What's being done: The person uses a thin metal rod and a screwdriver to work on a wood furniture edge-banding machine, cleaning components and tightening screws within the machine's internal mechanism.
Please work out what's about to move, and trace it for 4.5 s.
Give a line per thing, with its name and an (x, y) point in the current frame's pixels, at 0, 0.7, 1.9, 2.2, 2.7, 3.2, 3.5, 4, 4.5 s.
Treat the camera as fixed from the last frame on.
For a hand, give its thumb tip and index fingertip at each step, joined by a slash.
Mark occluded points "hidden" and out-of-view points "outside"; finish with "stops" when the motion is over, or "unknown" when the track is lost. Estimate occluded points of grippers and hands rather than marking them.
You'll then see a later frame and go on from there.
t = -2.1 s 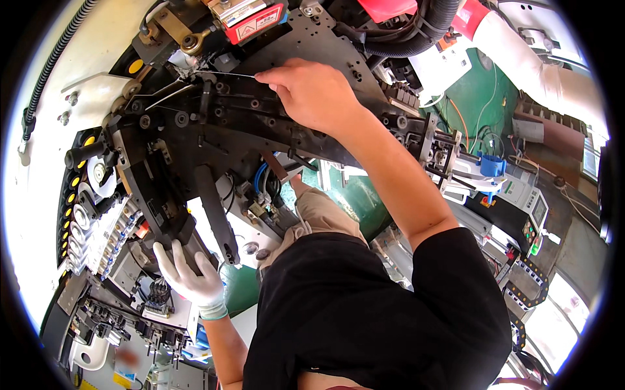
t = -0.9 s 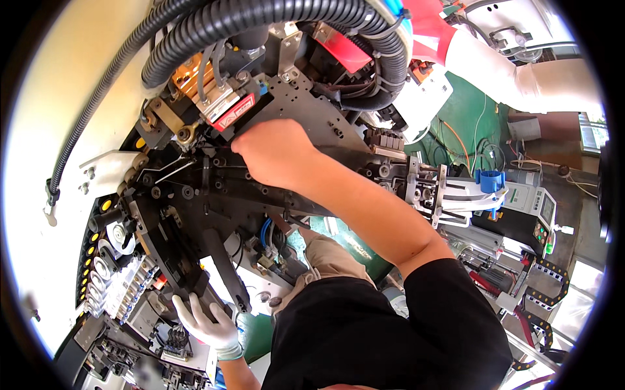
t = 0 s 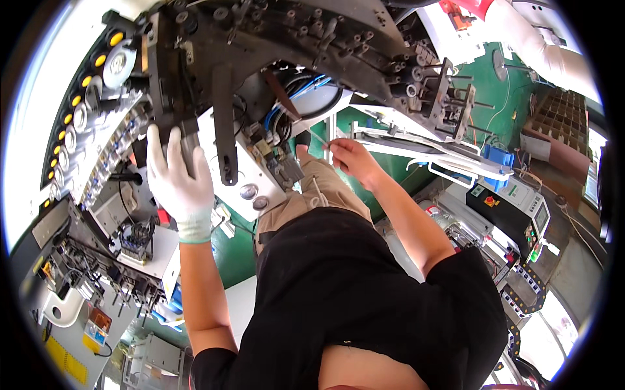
thin metal screwdriver-like tool with black and green handle: (324, 142) (293, 88) (292, 86) (300, 109) (257, 96) (191, 16) (196, 1) (202, 0) (205, 11)
left hand: (194, 149)/(176, 129) (178, 151)/(160, 126) (230, 182)/(213, 163) (230, 185)/(211, 170) (209, 181)/(212, 162) (218, 188)/(211, 169) (209, 190)/(205, 173) (200, 185)/(201, 169) (202, 183)/(201, 168)
right hand: (329, 146)/(322, 147) (290, 98)/(291, 90) (293, 103)/(289, 97) (302, 124)/(300, 117) (271, 131)/(258, 123) (194, 29)/(176, 20) (197, 14)/outside (197, 12)/outside (199, 25)/(197, 12)

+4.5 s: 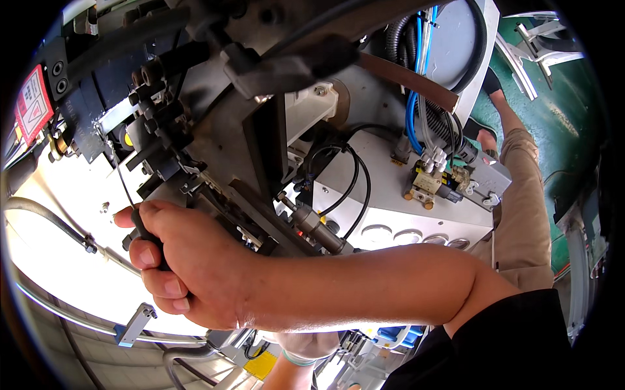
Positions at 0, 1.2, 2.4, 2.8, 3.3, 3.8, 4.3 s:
thin metal screwdriver-like tool with black and green handle: (133, 207) (127, 206) (135, 210) (132, 220) (141, 214) (141, 214) (149, 218)
left hand: (327, 310)/(322, 291) (330, 312)/(326, 293) (340, 314)/(331, 291) (344, 308)/(335, 287) (330, 304)/(327, 288) stops
right hand: (148, 217)/(127, 226) (143, 213)/(124, 228) (147, 215)/(130, 236) (129, 236)/(127, 247) (141, 231)/(147, 240) (143, 232)/(148, 238) (155, 240)/(161, 243)

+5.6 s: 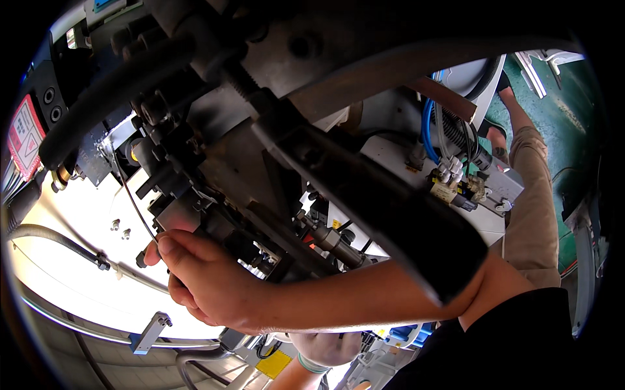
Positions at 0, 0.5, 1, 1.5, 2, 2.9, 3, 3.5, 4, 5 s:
thin metal screwdriver-like tool with black and green handle: (153, 236) (164, 242) (159, 233) (162, 231) (161, 232) (163, 235) (163, 234) (175, 233) (165, 233) (174, 231)
left hand: (348, 318)/(347, 298) (354, 320)/(350, 300) (360, 320)/(352, 298) (357, 323)/(356, 304) (364, 326)/(364, 304) (356, 317)/(356, 295) (354, 316)/(355, 296) (355, 315)/(353, 297) (359, 317)/(356, 295) (352, 316)/(352, 294)
right hand: (164, 238)/(155, 267) (171, 258)/(178, 275) (169, 251)/(173, 262) (168, 248)/(171, 257) (167, 250)/(165, 260) (169, 254)/(179, 261) (170, 253)/(179, 262) (185, 261)/(192, 256) (171, 250)/(177, 254) (184, 249)/(183, 239)

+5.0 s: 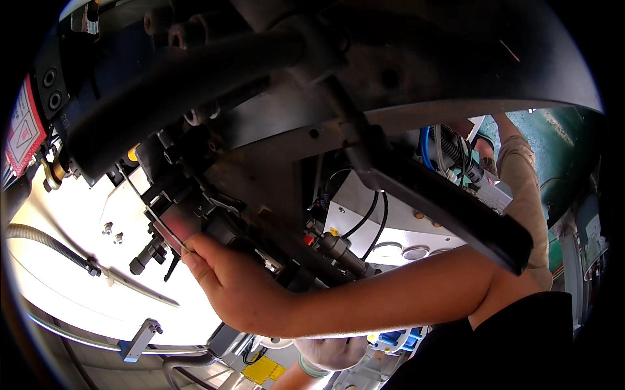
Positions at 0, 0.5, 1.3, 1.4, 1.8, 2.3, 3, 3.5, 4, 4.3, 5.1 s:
thin metal screwdriver-like tool with black and green handle: (174, 238) (164, 239) (169, 238) (168, 233) (153, 236) (154, 231) (134, 264) (150, 226) (126, 259) (167, 236) (146, 209)
left hand: (352, 321)/(352, 300) (356, 321)/(356, 303) (348, 322)/(353, 304) (351, 321)/(354, 303) (352, 324)/(352, 303) (353, 327)/(352, 308) (378, 317)/(355, 305) (350, 323)/(342, 299) (366, 326)/(364, 305) (342, 321)/(340, 300) (344, 325)/(344, 305)
right hand: (185, 257)/(182, 246) (177, 257)/(182, 263) (178, 249)/(177, 266) (177, 239)/(170, 261) (168, 231)/(150, 268) (165, 228)/(150, 262) (148, 280)/(161, 305) (154, 234)/(145, 254) (143, 274)/(159, 299) (174, 246)/(162, 249) (156, 234)/(147, 232)

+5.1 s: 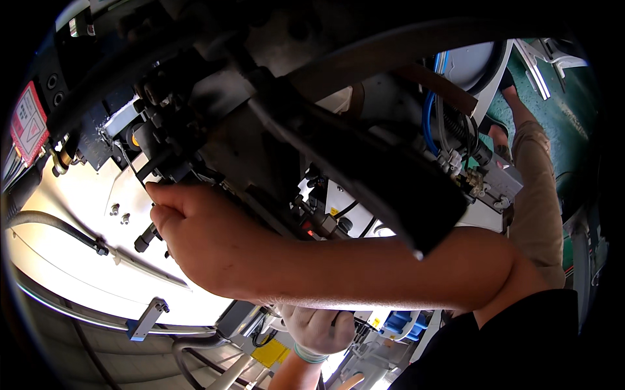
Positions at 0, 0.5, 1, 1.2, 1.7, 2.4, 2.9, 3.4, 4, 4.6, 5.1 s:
thin metal screwdriver-like tool with black and green handle: (145, 188) (141, 241) (145, 191) (145, 192) (150, 199) (158, 201) (151, 192) (153, 193) (153, 194) (164, 214) (162, 193)
left hand: (338, 308)/(340, 288) (353, 307)/(342, 283) (349, 308)/(341, 288) (348, 307)/(342, 286) (344, 304)/(344, 287) (346, 302)/(337, 282) (345, 304)/(340, 285) (345, 304)/(340, 284) (346, 303)/(342, 282) (346, 304)/(339, 285) (346, 310)/(342, 286)
right hand: (153, 210)/(147, 209) (167, 272)/(156, 250) (165, 236)/(155, 187) (164, 236)/(154, 191) (173, 237)/(158, 195) (182, 233)/(164, 198) (177, 233)/(160, 193) (185, 229)/(162, 191) (178, 228)/(162, 193) (189, 236)/(169, 200) (172, 216)/(162, 194)

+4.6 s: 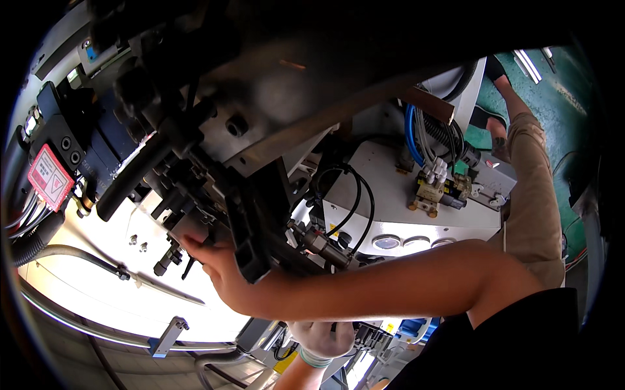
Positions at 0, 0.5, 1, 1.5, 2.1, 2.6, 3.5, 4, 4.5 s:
thin metal screwdriver-like tool with black and green handle: (178, 241) (175, 223) (164, 219) (163, 228) (175, 229) (166, 230) (166, 231) (172, 235) (166, 228)
right hand: (201, 259)/(181, 229) (185, 242)/(175, 223) (176, 237)/(167, 224) (178, 243)/(165, 230) (188, 243)/(179, 230) (179, 243)/(170, 233) (180, 244)/(168, 229) (181, 257)/(169, 243) (179, 241)/(167, 230)

